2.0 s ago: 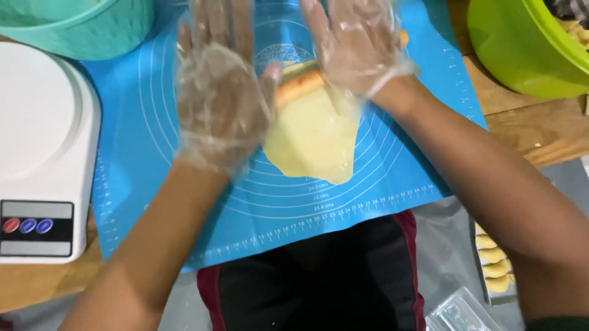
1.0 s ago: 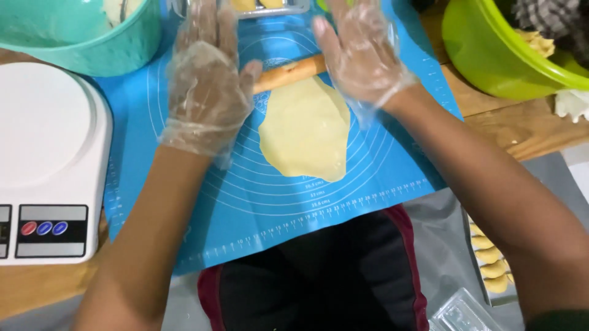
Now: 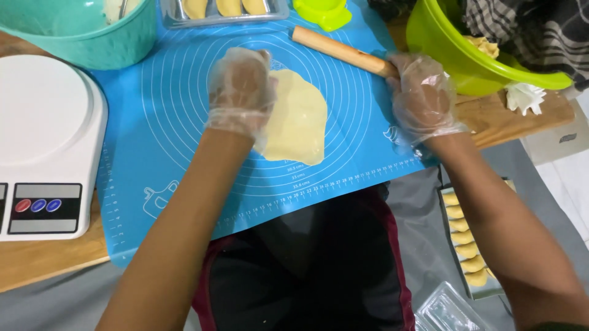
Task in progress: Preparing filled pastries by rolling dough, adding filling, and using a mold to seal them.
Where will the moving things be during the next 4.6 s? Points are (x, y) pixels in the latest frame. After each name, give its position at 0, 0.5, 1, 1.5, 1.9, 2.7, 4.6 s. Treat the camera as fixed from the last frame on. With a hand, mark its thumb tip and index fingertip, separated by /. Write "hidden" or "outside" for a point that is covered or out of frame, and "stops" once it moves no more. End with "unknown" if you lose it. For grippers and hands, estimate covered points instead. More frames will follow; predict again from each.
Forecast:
wooden rolling pin: (366, 62) (371, 61) (319, 61) (319, 61) (319, 61) (363, 75) (278, 103)
flat dough sheet: (293, 118) (289, 117) (290, 119) (304, 115) (283, 28) (278, 127) (279, 126)
left hand: (264, 86)/(256, 83) (270, 71)/(274, 79) (280, 78)/(287, 73) (283, 73)/(293, 54) (257, 16)/(239, 11) (277, 175)/(272, 122) (258, 56)/(211, 6)
right hand: (390, 80)/(385, 60) (337, 84)/(334, 49) (302, 97)/(311, 99) (330, 97)/(324, 76) (297, 29)/(292, 24) (370, 81)/(365, 63) (289, 22)/(308, 13)

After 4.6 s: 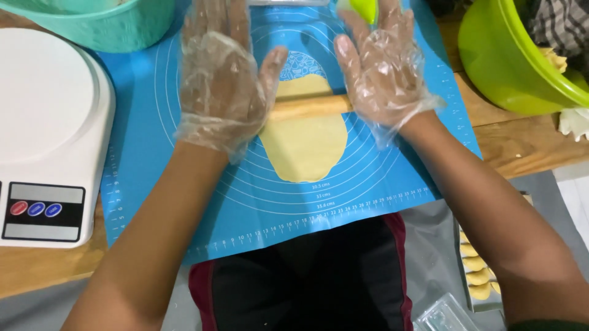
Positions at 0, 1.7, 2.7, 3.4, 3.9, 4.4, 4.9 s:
wooden rolling pin: (308, 108) (305, 84) (306, 72) (313, 81) (316, 108) (330, 146) (348, 178)
left hand: (286, 46)/outside (286, 39)/outside (270, 25)/outside (238, 18)/outside (277, 71)/(246, 10) (296, 168)/(277, 117) (311, 234)/(298, 173)
right hand: (327, 9)/(358, 4) (335, 17)/outside (351, 54)/outside outside/(362, 10) (350, 47)/(364, 6) (408, 94)/(384, 63) (385, 149)/(376, 111)

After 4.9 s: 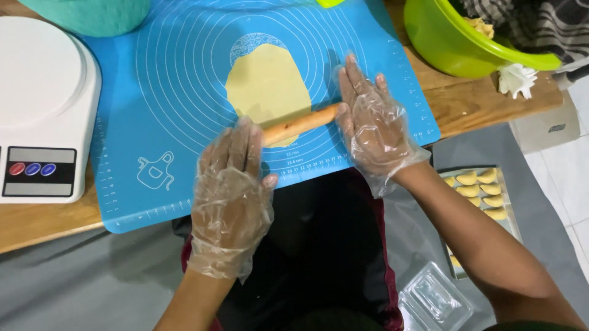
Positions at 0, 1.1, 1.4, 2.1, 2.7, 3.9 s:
wooden rolling pin: (299, 125) (387, 66) (381, 53) (379, 40) (379, 40) (372, 43)
flat dough sheet: (269, 93) (273, 101) (273, 105) (271, 102) (274, 101) (278, 110)
left hand: (271, 175)/(258, 125) (253, 64)/(251, 64) (273, 49)/(276, 32) (263, 41)/(270, 55) (227, 49)/(231, 51) (248, 122)/(262, 91)
right hand: (338, 110)/(326, 76) (411, 108)/(419, 97) (412, 85)/(416, 67) (297, 112)/(306, 101) (316, 96)/(317, 93) (386, 60)/(388, 54)

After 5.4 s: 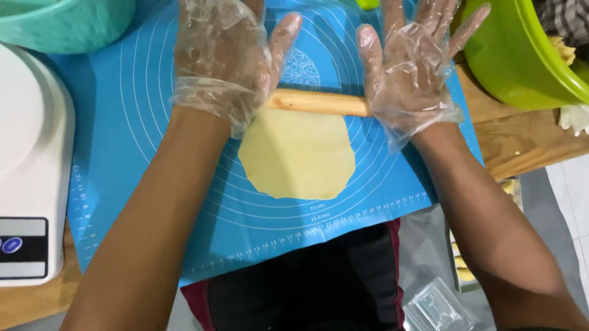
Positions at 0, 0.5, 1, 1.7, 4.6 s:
wooden rolling pin: (318, 103) (313, 89) (314, 92) (310, 152) (305, 127)
right hand: (362, 29)/outside (370, 6)/outside (374, 15)/outside (350, 135)/(386, 101) (360, 28)/outside

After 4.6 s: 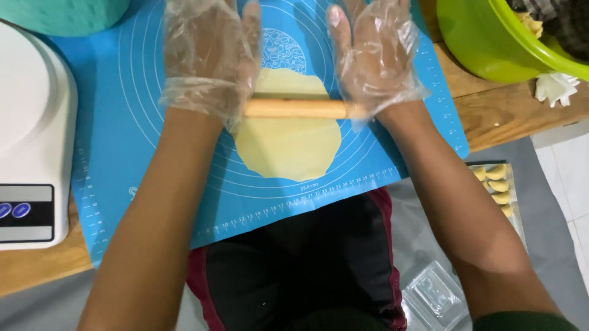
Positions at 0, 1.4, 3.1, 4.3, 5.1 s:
wooden rolling pin: (294, 109) (310, 153) (302, 61) (421, 61) (419, 22)
left hand: (251, 9)/(230, 14) (288, 137)/(254, 71) (279, 2)/outside (241, 79)/(248, 46) (253, 54)/(265, 45)
right hand: (338, 9)/outside (332, 150)/(353, 89) outside (427, 105)/(436, 76) (396, 50)/(403, 30)

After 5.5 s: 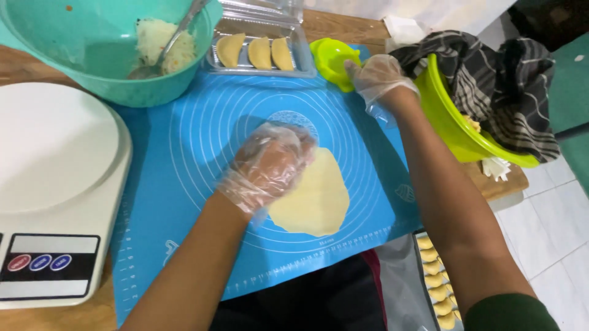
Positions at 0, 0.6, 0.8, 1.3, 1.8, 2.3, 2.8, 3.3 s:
flat dough sheet: (311, 191) (315, 194) (316, 194) (312, 194) (310, 195) (306, 191) (313, 199) (318, 208)
lime green dumpling mold: (335, 62) (333, 61) (332, 63) (336, 72) (335, 102) (341, 120) (330, 135) (356, 186)
left hand: (304, 162)/(310, 150) (304, 167)/(307, 150) (312, 140)/(298, 134) (311, 151)/(316, 139) (315, 145)/(303, 148) (319, 151)/(309, 147) (324, 161)/(333, 155) (330, 166)/(340, 143)
right hand: (345, 61)/(372, 81) (374, 83)/(371, 76) (340, 59)/(358, 61) (339, 77)/(341, 74) (346, 100)/(345, 91) (361, 118)/(363, 103) (351, 129)/(350, 117) (355, 237)/(358, 153)

